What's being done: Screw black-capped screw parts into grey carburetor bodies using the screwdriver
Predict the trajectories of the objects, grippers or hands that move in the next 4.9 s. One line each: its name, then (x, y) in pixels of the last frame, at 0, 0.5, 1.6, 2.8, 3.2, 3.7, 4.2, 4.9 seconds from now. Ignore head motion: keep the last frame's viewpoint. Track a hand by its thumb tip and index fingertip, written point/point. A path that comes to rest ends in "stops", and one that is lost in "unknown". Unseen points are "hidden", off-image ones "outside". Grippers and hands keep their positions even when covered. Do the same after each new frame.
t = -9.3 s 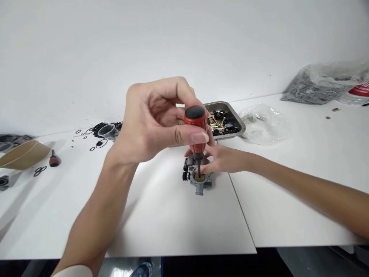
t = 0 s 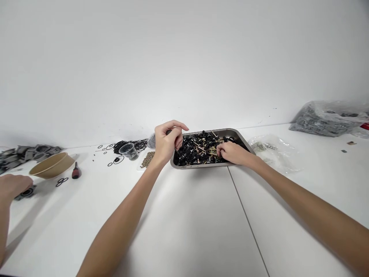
red and black screwdriver: (171, 134) (172, 135) (163, 141) (149, 153) (149, 156) (145, 153) (151, 152) (154, 154)
left hand: (182, 131)/(187, 131) (182, 132)/(188, 133) (171, 141)/(167, 131) (151, 151)/(147, 152) (149, 155)/(147, 156) (145, 152)/(143, 153) (152, 151)/(149, 150) (155, 152)/(151, 152)

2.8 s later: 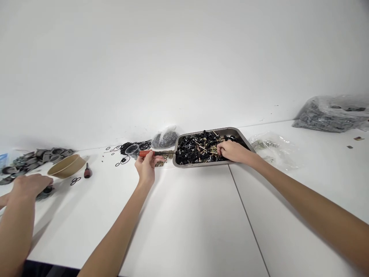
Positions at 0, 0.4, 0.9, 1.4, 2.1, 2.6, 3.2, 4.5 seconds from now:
left hand: (155, 151)/(151, 152) (153, 155)/(151, 156) (149, 152)/(148, 153) (156, 151)/(153, 150) (159, 152)/(155, 152) (156, 156)/(154, 157) (153, 151)/(151, 152) (161, 156)/(161, 156)

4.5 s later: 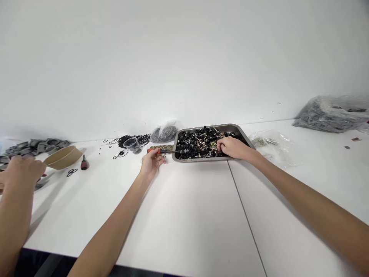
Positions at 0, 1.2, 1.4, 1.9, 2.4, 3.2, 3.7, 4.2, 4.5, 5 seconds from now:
red and black screwdriver: (157, 152) (170, 156) (179, 160) (185, 163) (188, 165) stops
black-capped screw part: hidden hidden (214, 142) (196, 154) (194, 154) (197, 155) (197, 154) (196, 155) (197, 155) (201, 146)
left hand: (160, 149)/(159, 150) (174, 158)/(167, 163) (182, 163)/(180, 165) (193, 166)/(185, 171) (196, 168)/(193, 171) stops
right hand: (223, 146)/(220, 152) (223, 146)/(220, 151) (218, 145)/(210, 144) (189, 165)/(187, 154) (191, 158)/(195, 155) (195, 163)/(196, 157) (194, 160)/(199, 156) (193, 163)/(197, 157) (194, 163)/(197, 157) (197, 152)/(204, 151)

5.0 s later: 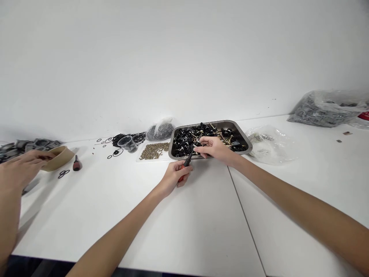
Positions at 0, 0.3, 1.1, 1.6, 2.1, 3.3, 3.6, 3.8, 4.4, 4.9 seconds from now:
black-capped screw part: (197, 144) (198, 140) (194, 146) (191, 153) (193, 154) (192, 149) (192, 148) (189, 158) stops
left hand: (194, 167)/(189, 171) (193, 167)/(189, 171) (191, 165)/(188, 170) (191, 166)/(189, 170) (192, 168)/(190, 171) (190, 163)/(183, 170) (187, 164)/(183, 172) stops
right hand: (193, 150)/(201, 149) (195, 145)/(201, 146) (196, 143)/(193, 146) (192, 159)/(198, 160) (191, 159)/(203, 159) (189, 154)/(204, 157) (191, 150)/(201, 157) (197, 146)/(198, 151) (202, 136)/(204, 143) (216, 143)/(213, 145)

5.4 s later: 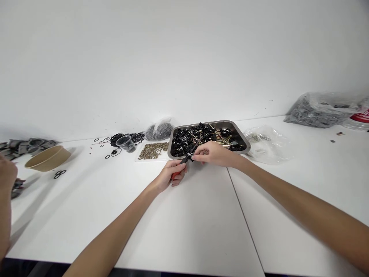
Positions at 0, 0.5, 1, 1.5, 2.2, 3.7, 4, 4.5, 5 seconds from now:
black-capped screw part: (189, 157) (190, 156) (191, 151) (201, 142) hidden hidden hidden hidden hidden
right hand: (192, 158)/(196, 162) (192, 160)/(196, 164) (190, 157)/(193, 159) (200, 141)/(204, 146) (215, 138)/(217, 141) (215, 141)/(220, 147) (214, 145)/(210, 144) (213, 145)/(212, 147) (214, 145)/(213, 147)

